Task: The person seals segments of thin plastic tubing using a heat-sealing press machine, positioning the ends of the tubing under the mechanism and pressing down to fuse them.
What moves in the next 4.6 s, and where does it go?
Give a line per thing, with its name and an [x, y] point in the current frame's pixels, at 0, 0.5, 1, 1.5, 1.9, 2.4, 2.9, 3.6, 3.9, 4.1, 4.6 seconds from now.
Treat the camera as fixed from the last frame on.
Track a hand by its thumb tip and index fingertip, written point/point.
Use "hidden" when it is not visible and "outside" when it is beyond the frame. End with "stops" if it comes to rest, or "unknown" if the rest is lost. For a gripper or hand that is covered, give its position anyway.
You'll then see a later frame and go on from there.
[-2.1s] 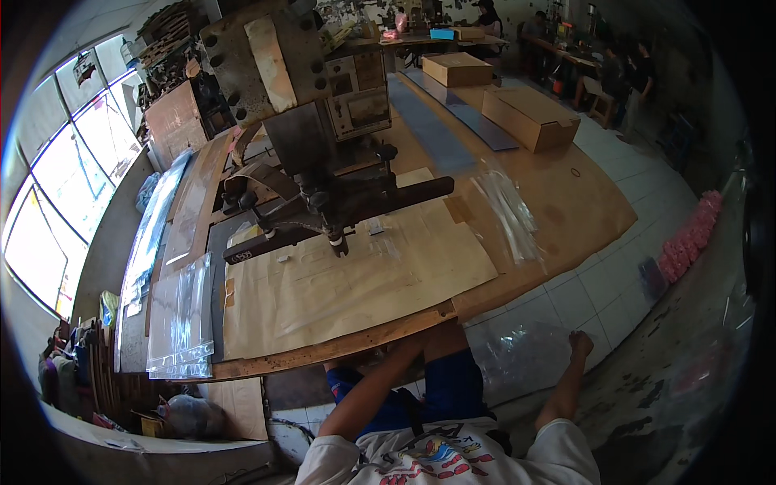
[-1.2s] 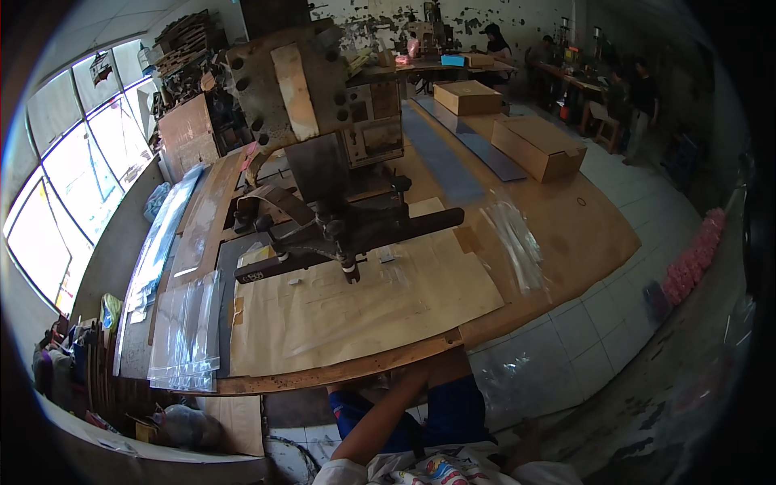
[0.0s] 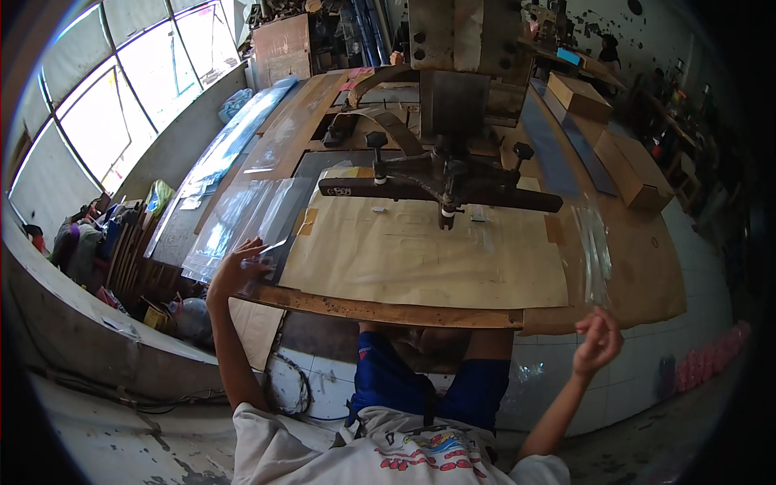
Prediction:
clear plastic tubing segment: [246, 230] [257, 224] [305, 237] [335, 245] [343, 248] [366, 254] [381, 234] stops
left hand: [266, 271]/[266, 240] [283, 225]/[276, 216] [376, 230]/[363, 218] [392, 239]/[385, 216] [385, 258]/[383, 231] [339, 243]/[350, 224] [369, 214]/[377, 197] [380, 220]/[375, 197] stops
right hand: [599, 317]/[595, 305] [501, 318]/[498, 311] [398, 280]/[393, 262] [406, 254]/[396, 237] [410, 256]/[404, 238] [466, 243]/[455, 228] [478, 226]/[472, 211] [477, 230]/[479, 210] [470, 227]/[480, 206] [475, 229]/[484, 206] [490, 222]/[489, 213]

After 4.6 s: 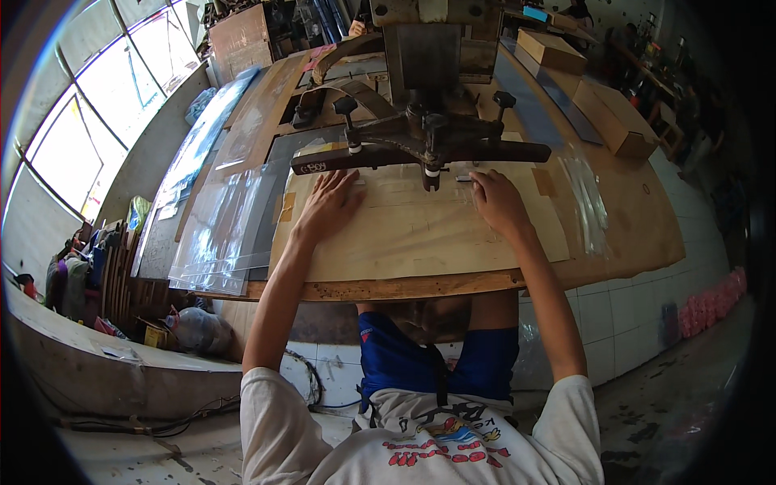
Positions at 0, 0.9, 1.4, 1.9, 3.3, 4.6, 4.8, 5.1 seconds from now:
left hand: [359, 190]/[354, 168] [358, 194]/[345, 168] [355, 196]/[332, 170] [356, 201]/[334, 174] [353, 204]/[328, 173] [355, 202]/[335, 174] stops

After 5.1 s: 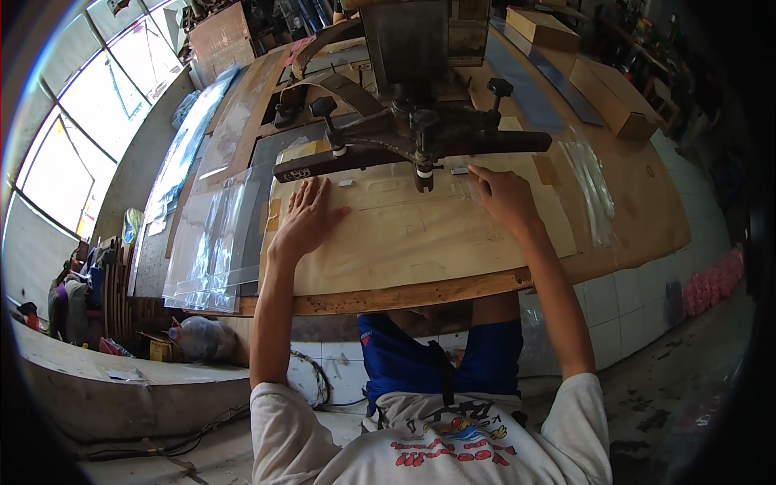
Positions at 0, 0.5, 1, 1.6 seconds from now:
right hand: [478, 174]/[471, 163] [476, 173]/[470, 163] [478, 179]/[472, 169] [461, 213]/[463, 207]

